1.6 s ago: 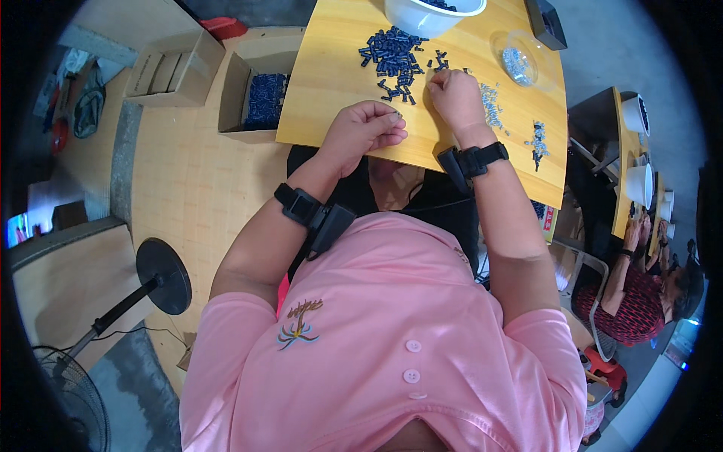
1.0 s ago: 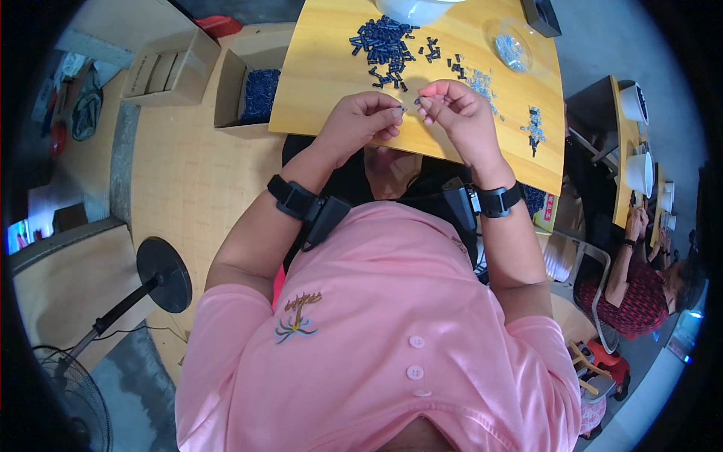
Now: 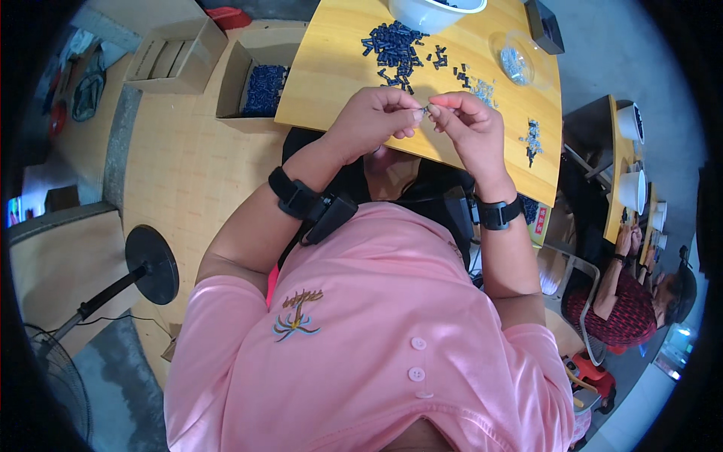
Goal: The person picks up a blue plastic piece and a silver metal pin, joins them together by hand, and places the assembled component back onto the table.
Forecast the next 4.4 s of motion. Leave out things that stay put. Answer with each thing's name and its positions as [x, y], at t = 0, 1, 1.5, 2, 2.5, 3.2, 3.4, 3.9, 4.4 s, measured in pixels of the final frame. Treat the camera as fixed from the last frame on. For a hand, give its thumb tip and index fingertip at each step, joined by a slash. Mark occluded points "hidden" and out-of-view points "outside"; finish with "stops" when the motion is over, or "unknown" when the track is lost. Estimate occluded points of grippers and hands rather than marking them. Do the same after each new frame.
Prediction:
dark blue plastic piece: [421, 110] [432, 104] [438, 111] [434, 114] [423, 122] [376, 100] [363, 94] [330, 82] [236, 52]
left hand: [419, 115]/[421, 115] [425, 104]/[429, 110] [432, 109]/[439, 116] [429, 112]/[434, 120] [419, 127]/[421, 138] [412, 161]/[406, 174] [406, 161]/[402, 172] [331, 86]/[338, 86] [233, 44]/[239, 47]
right hand: [434, 111]/[432, 104] [422, 126]/[433, 96] [430, 124]/[441, 103] [431, 125]/[439, 105] [421, 138]/[437, 134] [410, 175]/[430, 166] [402, 176]/[424, 167] [430, 136]/[439, 127] [430, 136]/[440, 137]

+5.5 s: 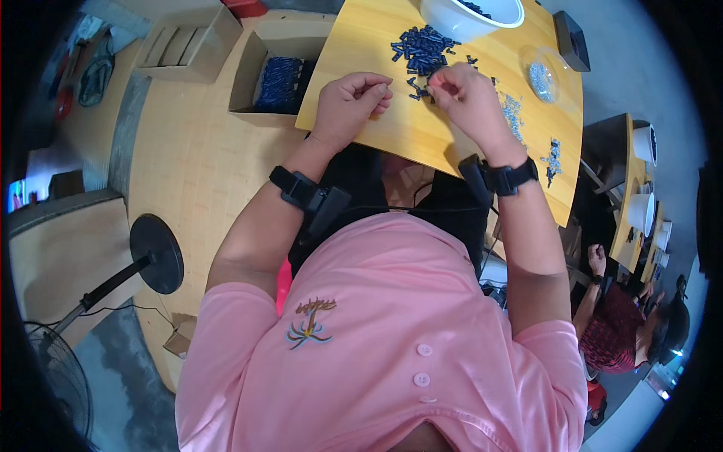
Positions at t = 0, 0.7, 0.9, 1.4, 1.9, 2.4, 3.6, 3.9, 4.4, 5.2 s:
dark blue plastic piece: [428, 88] [394, 58] [392, 61] [387, 69] [406, 78] [427, 89] [456, 120] [446, 126] [417, 111] [414, 110]
left hand: [383, 86]/[387, 82] [375, 81]/[382, 77] [374, 81]/[381, 76] [374, 79]/[379, 74] [339, 70]/[335, 63] [364, 81]/[362, 72] [449, 124]/[451, 120] [440, 123]/[441, 122] [409, 111]/[413, 109] [406, 112]/[410, 109]
right hand: [436, 89]/[440, 86] [402, 58]/[395, 55] [402, 60]/[399, 59] [429, 75]/[433, 76] [372, 69]/[372, 67] [427, 99]/[426, 89] [460, 138]/[463, 121] [453, 143]/[459, 127] [505, 163]/[507, 158] [514, 143]/[516, 144]

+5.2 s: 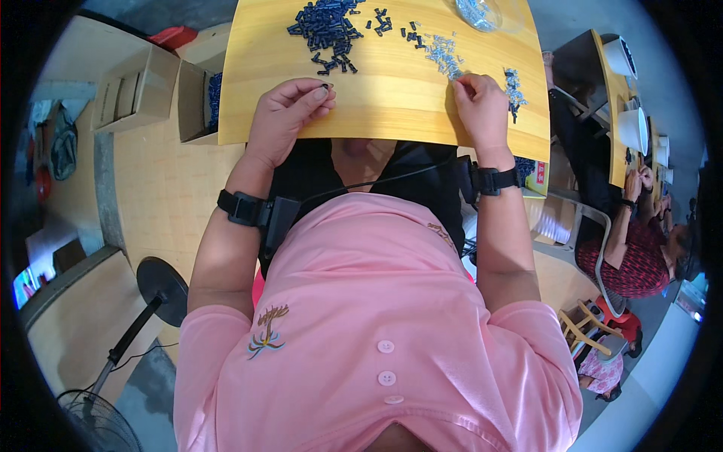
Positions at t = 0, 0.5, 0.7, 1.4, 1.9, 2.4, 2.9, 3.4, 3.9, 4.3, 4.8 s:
dark blue plastic piece: [325, 86] [327, 85] [328, 86] [365, 94] [369, 96] [360, 94] [357, 89] [352, 98] [322, 87] stops
silver metal pin: hidden hidden hidden [390, 86] [373, 93] [365, 93] hidden hidden hidden hidden hidden
left hand: [319, 90]/[326, 85] [318, 89]/[328, 84] [320, 90]/[328, 84] [360, 101]/[364, 95] [368, 106]/[370, 100] [361, 101]/[364, 97] [356, 91]/[360, 93] [349, 95]/[354, 96] [316, 88]/[322, 89] stops
right hand: [460, 84]/[463, 85] [457, 89]/[457, 87] [452, 88]/[455, 88] [401, 82]/[395, 76] [379, 95]/[377, 90] [376, 110]/[370, 90] [363, 106]/[361, 82] [354, 108]/[355, 94] [431, 43]/[435, 42] [415, 21]/[418, 20] [413, 31]/[413, 25]

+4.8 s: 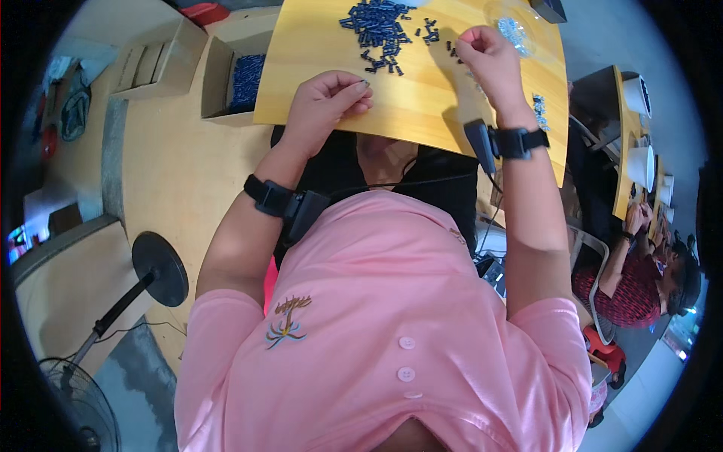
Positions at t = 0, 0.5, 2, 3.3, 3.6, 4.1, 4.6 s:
dark blue plastic piece: [366, 84] [401, 90] [415, 93] [415, 94] [412, 96] stops
left hand: [360, 85]/[365, 85] [395, 95]/[398, 91] [409, 102]/[408, 98] [413, 100]/[411, 99] [409, 99]/[406, 96] [408, 102]/[405, 92] [405, 102]/[406, 97]
right hand: [458, 46]/[458, 41] [425, 81]/[426, 77] [426, 80]/[434, 87] [425, 77]/[428, 88] [419, 78]/[425, 90] [417, 76]/[423, 89] [419, 88]/[416, 86]

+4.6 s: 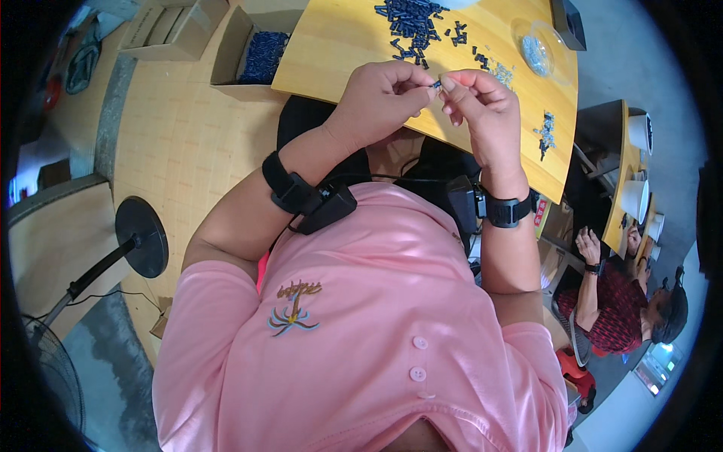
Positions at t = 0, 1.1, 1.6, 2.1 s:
dark blue plastic piece: [435, 85] [429, 87] [460, 71] [466, 81]
small dark plastic cap: [439, 82] [434, 85] [465, 68] [474, 79]
left hand: [429, 93]/[430, 90] [427, 94]/[427, 97] [452, 79]/[455, 78] [460, 87]/[460, 84]
right hand: [446, 82]/[443, 79] [437, 87]/[437, 84] [467, 69]/[465, 63] [484, 74]/[478, 69]

